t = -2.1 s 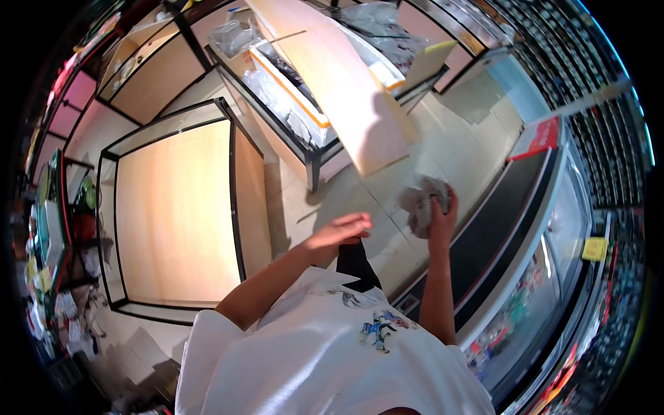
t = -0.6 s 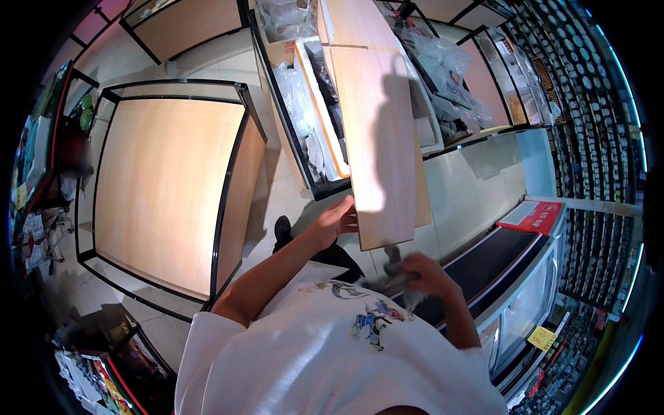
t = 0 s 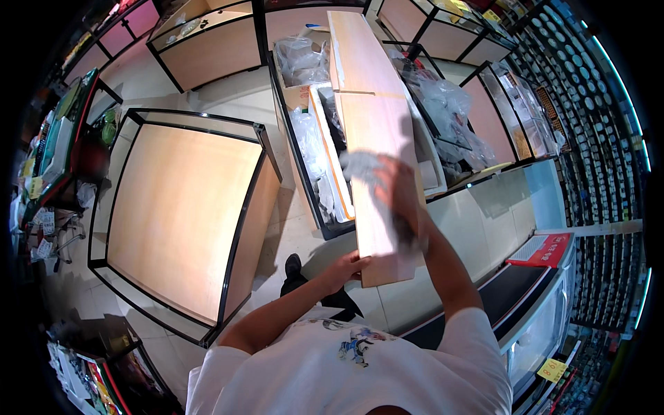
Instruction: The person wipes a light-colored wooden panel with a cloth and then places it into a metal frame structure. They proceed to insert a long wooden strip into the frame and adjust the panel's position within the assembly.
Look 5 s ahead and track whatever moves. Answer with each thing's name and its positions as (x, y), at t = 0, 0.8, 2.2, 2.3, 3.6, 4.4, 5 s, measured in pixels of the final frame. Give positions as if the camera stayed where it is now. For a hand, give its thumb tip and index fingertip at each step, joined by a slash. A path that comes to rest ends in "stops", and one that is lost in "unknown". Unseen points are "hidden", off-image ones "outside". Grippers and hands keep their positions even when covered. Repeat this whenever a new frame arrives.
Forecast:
gray cleaning cloth: (371, 176) (393, 193) (374, 229) (377, 238) (490, 263) (420, 283) (422, 277)
long light wooden panel with slot: (373, 130) (373, 130) (380, 136) (384, 129) (434, 144) (386, 161) (360, 160)
left hand: (368, 259)/(374, 258) (366, 258)/(365, 256) (368, 165)/(357, 167) (378, 164)/(364, 166) (407, 173)/(428, 179) (353, 200)/(352, 219) (340, 201)/(341, 206)
right hand: (377, 188)/(375, 170) (392, 182)/(398, 165) (360, 279)/(366, 246) (372, 292)/(379, 258) (483, 275)/(505, 251) (413, 302)/(422, 284) (419, 288)/(433, 271)

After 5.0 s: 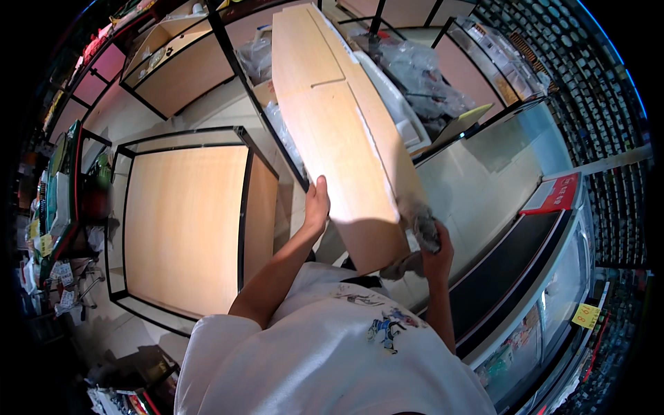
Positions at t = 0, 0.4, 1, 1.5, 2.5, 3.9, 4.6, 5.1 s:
gray cleaning cloth: (421, 230) (364, 177) (400, 261) (406, 227) (404, 233) (402, 231) stops
left hand: (321, 177)/(325, 183) (304, 179)/(332, 180) (305, 176)/(306, 175) (383, 195)/(372, 145) (366, 149)/(369, 145) (366, 143)/(358, 120) (370, 130)/(360, 113) (366, 130)/(367, 118)
right hand: (421, 242)/(430, 221) (343, 171)/(340, 145) (409, 266)/(406, 260) (379, 243)/(377, 233) (384, 244)/(382, 226) stops

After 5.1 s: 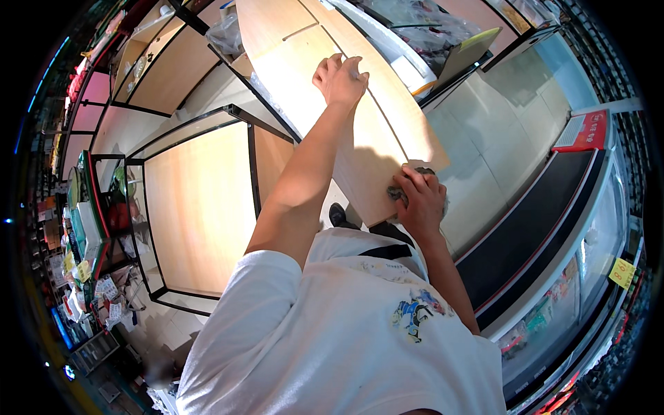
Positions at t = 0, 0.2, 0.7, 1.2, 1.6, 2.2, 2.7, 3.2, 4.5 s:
gray cleaning cloth: (417, 183) (417, 184) (416, 186) (416, 187) (415, 186) (412, 184) (412, 222) (406, 235) (403, 233)
left hand: (363, 77)/(361, 63) (362, 75)/(368, 67) (360, 69)/(343, 50) (353, 63)/(336, 46) (363, 81)/(337, 54) (364, 80)/(346, 58) (369, 88)/(349, 66) (366, 81)/(346, 58) (367, 86)/(348, 65)
right hand: (401, 199)/(399, 181) (401, 199)/(399, 181) (405, 201)/(401, 181) (406, 203)/(401, 181) (404, 202)/(402, 181) (404, 200)/(402, 177) (415, 200)/(421, 202) (405, 216)/(399, 211) (403, 212)/(398, 211)

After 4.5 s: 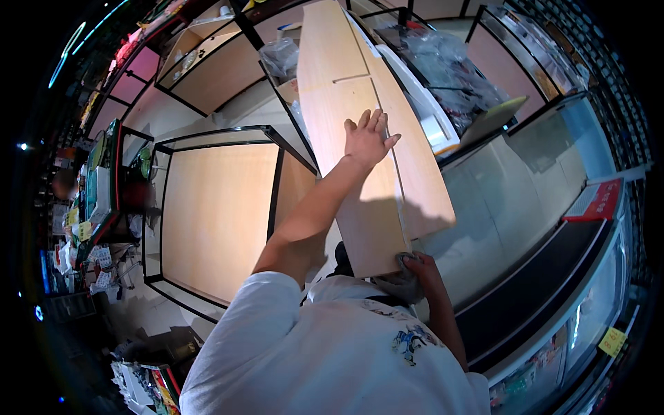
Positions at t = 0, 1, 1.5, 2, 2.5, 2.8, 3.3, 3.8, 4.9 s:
gray cleaning cloth: (400, 280) (397, 282) (401, 283) (401, 283) (401, 282) (403, 282) (405, 280) (406, 280) (415, 281)
left hand: (396, 138)/(383, 115) (392, 148)/(380, 124) (377, 115)/(373, 107) (381, 110)/(394, 112) (379, 112)/(386, 112) (375, 111)/(383, 112) (375, 111)/(388, 112) (379, 111)/(400, 111) (388, 162)/(392, 146)
right hand: (405, 260)/(400, 259) (403, 258)/(398, 260) (405, 259)/(399, 259) (403, 260)/(400, 259) (406, 258)/(401, 260) (406, 258)/(402, 260) (407, 258)/(406, 261) (409, 258)/(407, 261) (421, 262)/(419, 259)

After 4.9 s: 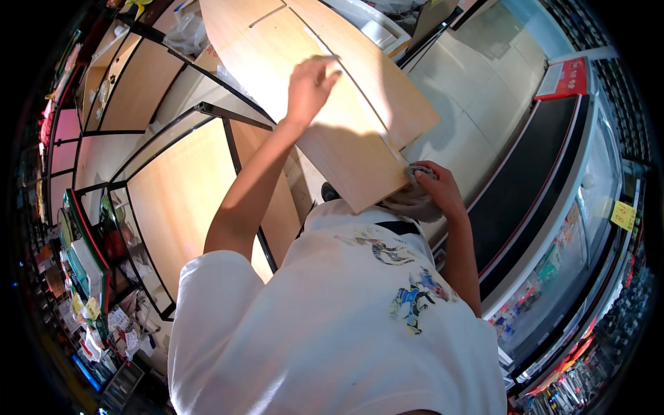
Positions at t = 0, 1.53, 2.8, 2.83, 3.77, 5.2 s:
gray cleaning cloth: (417, 195) (366, 52) stops
left hand: (341, 81)/(338, 64) (330, 159)/(333, 149) (338, 164)/(346, 154) (339, 164)/(347, 154) (340, 165)/(348, 153) (346, 162)/(350, 151)
right hand: (418, 172)/(413, 170) (383, 122)/(390, 121) (392, 127)/(395, 124) (397, 126)/(399, 122) (391, 134)/(396, 130) (388, 123)/(390, 118)

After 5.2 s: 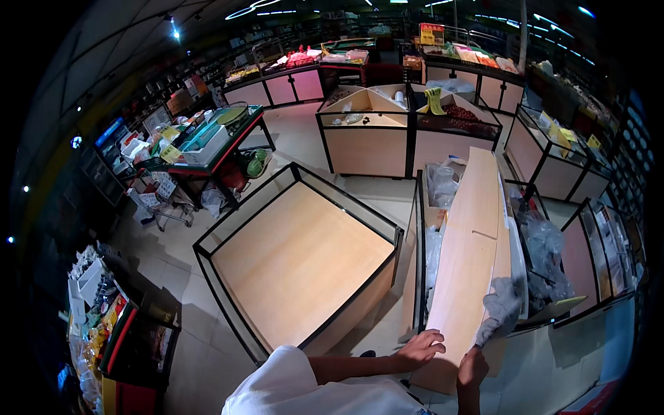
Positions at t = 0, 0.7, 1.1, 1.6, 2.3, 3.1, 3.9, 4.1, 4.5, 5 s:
left hand: (432, 353)/(443, 350) (432, 355)/(443, 350) (431, 354)/(443, 350) (432, 352)/(442, 349) (433, 352)/(443, 349) (432, 352)/(443, 350) outside outside outside outside
right hand: (469, 356)/(473, 354) (473, 356)/(476, 356) (470, 356)/(474, 352) (471, 355)/(473, 354) (472, 353)/(473, 352) (474, 354)/(475, 353) (479, 345)/(481, 344) (472, 346)/(474, 344) (467, 348)/(469, 346) (476, 359)/(479, 355)

